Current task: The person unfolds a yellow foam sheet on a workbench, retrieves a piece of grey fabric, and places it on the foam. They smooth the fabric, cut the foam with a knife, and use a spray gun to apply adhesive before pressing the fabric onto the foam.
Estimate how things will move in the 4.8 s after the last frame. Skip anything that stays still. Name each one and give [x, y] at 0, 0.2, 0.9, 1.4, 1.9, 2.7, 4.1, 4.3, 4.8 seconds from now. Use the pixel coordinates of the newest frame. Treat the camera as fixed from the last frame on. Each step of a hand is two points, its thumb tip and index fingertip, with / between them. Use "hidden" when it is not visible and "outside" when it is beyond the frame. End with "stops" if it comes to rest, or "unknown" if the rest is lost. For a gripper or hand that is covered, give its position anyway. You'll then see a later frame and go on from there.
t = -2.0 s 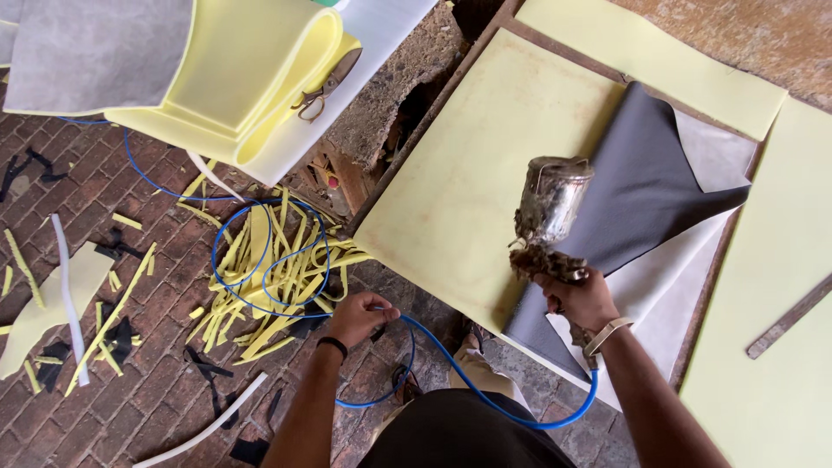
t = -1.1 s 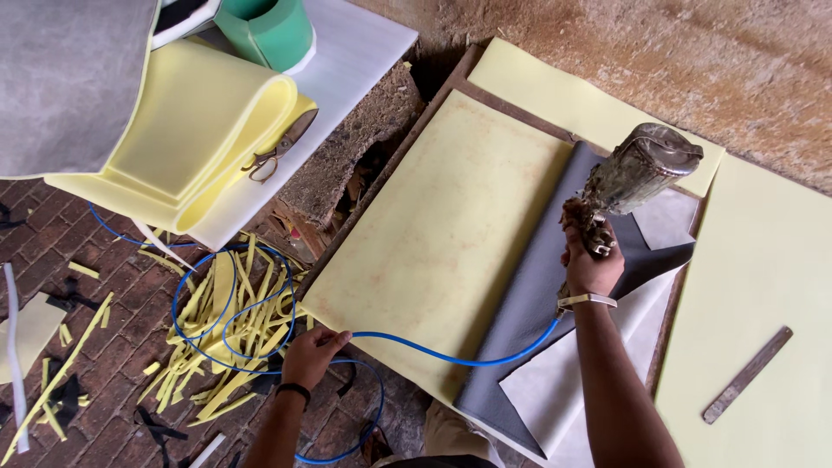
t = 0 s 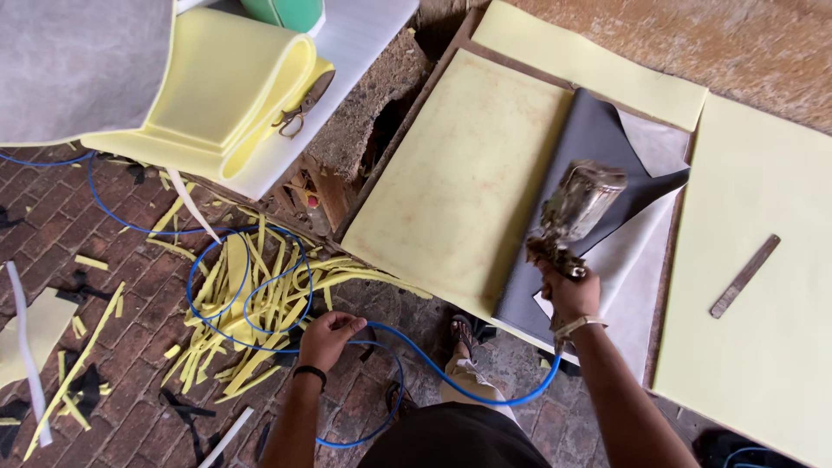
metal spray gun: [568, 227] [619, 193] [552, 65] [427, 91] [387, 77] [384, 98] [387, 102] stops
blue air hose: [380, 326] [373, 322] [345, 275] [311, 299] [297, 269] [273, 262] stops
left hand: [363, 323]/[353, 325] [350, 326]/[340, 330] [320, 263]/[312, 274] [294, 256]/[289, 256] [289, 278]/[289, 277] [409, 288]/[409, 284] [376, 130]/[387, 97] [381, 132]/[391, 101] [382, 133]/[391, 102]
right hand: [543, 264]/[547, 267] [581, 223]/[586, 228] [522, 110]/[532, 106] [411, 136]/[423, 149] [375, 155]/[375, 149] [573, 317]/[580, 315] [429, 203]/[432, 198] [430, 208]/[436, 206] [435, 217]/[440, 215]

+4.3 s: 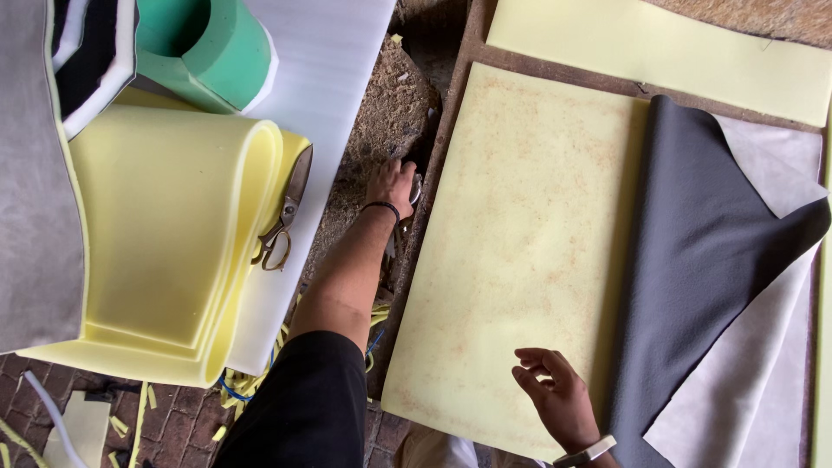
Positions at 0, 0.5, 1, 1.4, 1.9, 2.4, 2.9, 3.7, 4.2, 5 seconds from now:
metal spray gun: [411, 192] [417, 191] [426, 191] [402, 259] [394, 265] stops
grey fabric sheet with dark backing: [722, 286] [722, 286] [722, 286] [722, 286] [722, 286] [736, 331] [778, 324] outside [705, 345] [633, 308]
left hand: [408, 212]/[411, 165] [410, 213]/[412, 168] [425, 215]/[424, 156] [380, 279]/[404, 234] [385, 301]/[410, 243] [679, 458]/[666, 413] outside outside [419, 399]/[409, 413] [430, 350]/[421, 330]
right hand: [515, 369]/[518, 353] [523, 377]/[525, 362] [483, 331]/[484, 314] [459, 353]/[461, 333] [583, 372]/[586, 354] [746, 407]/[746, 389] [784, 380]/[816, 365] [681, 391]/[660, 383] [557, 359]/[566, 319] [424, 319]/[416, 276]

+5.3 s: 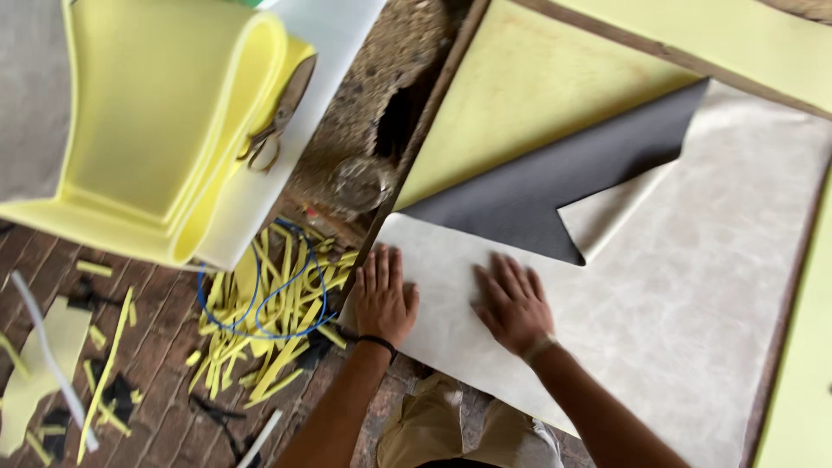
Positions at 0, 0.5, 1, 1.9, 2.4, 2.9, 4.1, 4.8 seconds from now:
grey fabric sheet with dark backing: [598, 266] [608, 282] [651, 258] [605, 216] [594, 233] stops
left hand: [418, 284]/[395, 247] [557, 350]/[566, 304] [565, 236]/[549, 218] [506, 139]/[499, 120] [524, 56]/[515, 20] [554, 95]/[567, 64] [557, 69]/[553, 30] [613, 79]/[618, 46]
right hand: [478, 305]/[483, 265] [571, 258]/[615, 235] [638, 243]/[626, 229] [487, 102]/[495, 125] [541, 118]/[572, 85] [578, 84]/[612, 58] [625, 92]/[655, 64] [618, 134]/[654, 106]

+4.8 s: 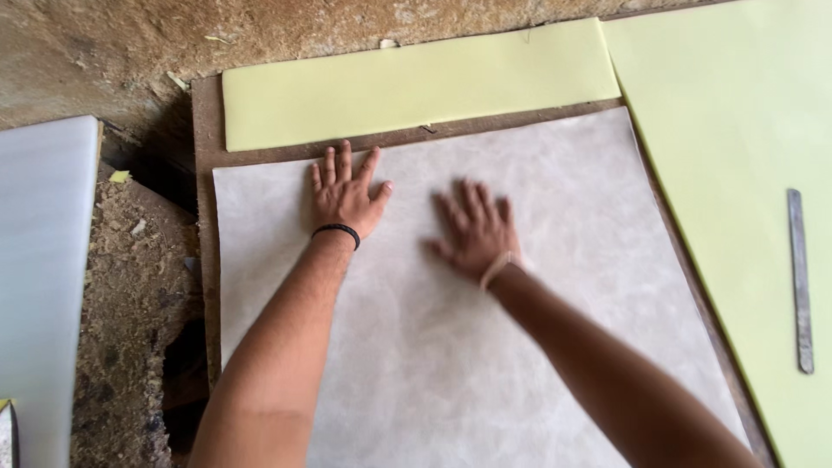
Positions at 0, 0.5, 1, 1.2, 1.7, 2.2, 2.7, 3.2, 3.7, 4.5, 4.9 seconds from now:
left hand: [391, 184]/[374, 148] [446, 262]/[423, 221] outside/[463, 449] outside outside [356, 316]/[330, 275] [315, 197]/[286, 161] [313, 196]/[283, 167] [476, 415]/[457, 368] outside/[454, 450] [454, 310]/[435, 265]
right hand: [430, 240]/[444, 191] [488, 394]/[491, 334] outside/[473, 415] outside outside/[514, 436] [420, 296]/[435, 240] [400, 197]/[420, 149] [428, 250]/[446, 201] [490, 420]/[495, 366] outside/[491, 439] [464, 305]/[468, 260]

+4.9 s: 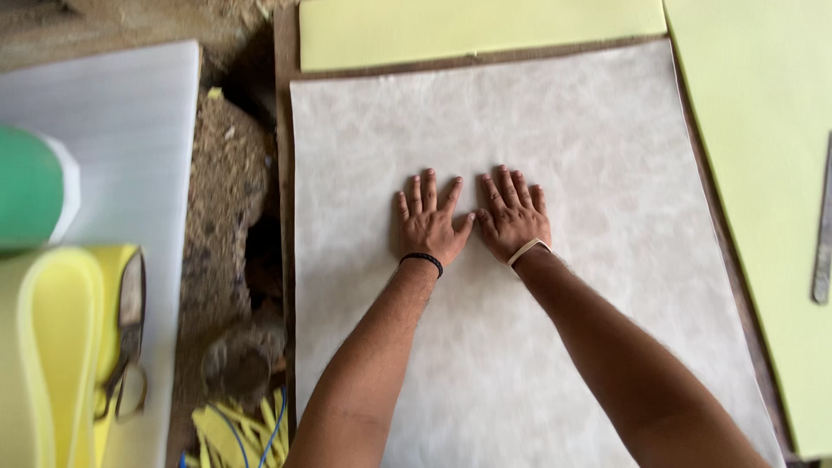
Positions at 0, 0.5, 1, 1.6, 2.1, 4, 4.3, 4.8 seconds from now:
grey fabric sheet with dark backing: [507, 260] [507, 260] [507, 260] [507, 260] [500, 256] [394, 295] [394, 308] [394, 308]
left hand: [471, 218]/[457, 178] [464, 122]/[455, 87] [361, 124]/[334, 95] [461, 328]/[431, 287] outside/[546, 408] [334, 387]/[319, 371] [276, 366]/[186, 344] [272, 368]/[207, 319]
right hand: [480, 211]/[487, 174] [468, 110]/[468, 78] [483, 138]/[495, 102] [662, 310]/[699, 274] [716, 377]/[739, 339] outside outside [402, 431]/[409, 409]

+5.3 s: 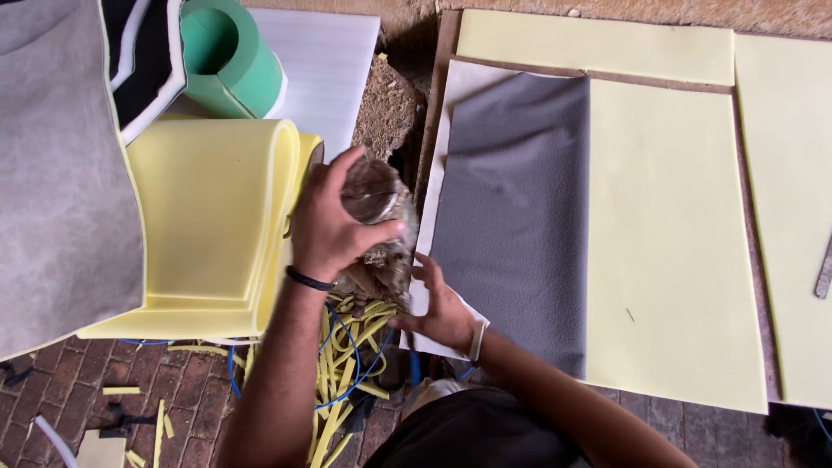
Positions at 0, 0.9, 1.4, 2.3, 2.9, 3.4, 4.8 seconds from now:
metal spray gun: [380, 227] [741, 122] [779, 86] outside outside [727, 366] [768, 314]
blue air hose: [345, 364] [503, 315] [558, 315] [558, 334] [518, 382] [499, 388] [581, 350]
left hand: [401, 224]/[360, 152] [500, 304]/[494, 329] [562, 313]/[563, 327] [569, 321]/[559, 327] [519, 367]/[512, 366] [496, 376]/[493, 371] [591, 336]/[580, 333]
right hand: [393, 316]/[425, 254] [694, 148]/[694, 153] [727, 119]/[730, 123] [819, 254]/[821, 252] [781, 436]/[781, 437] [683, 399]/[682, 397] [744, 357]/[739, 350]

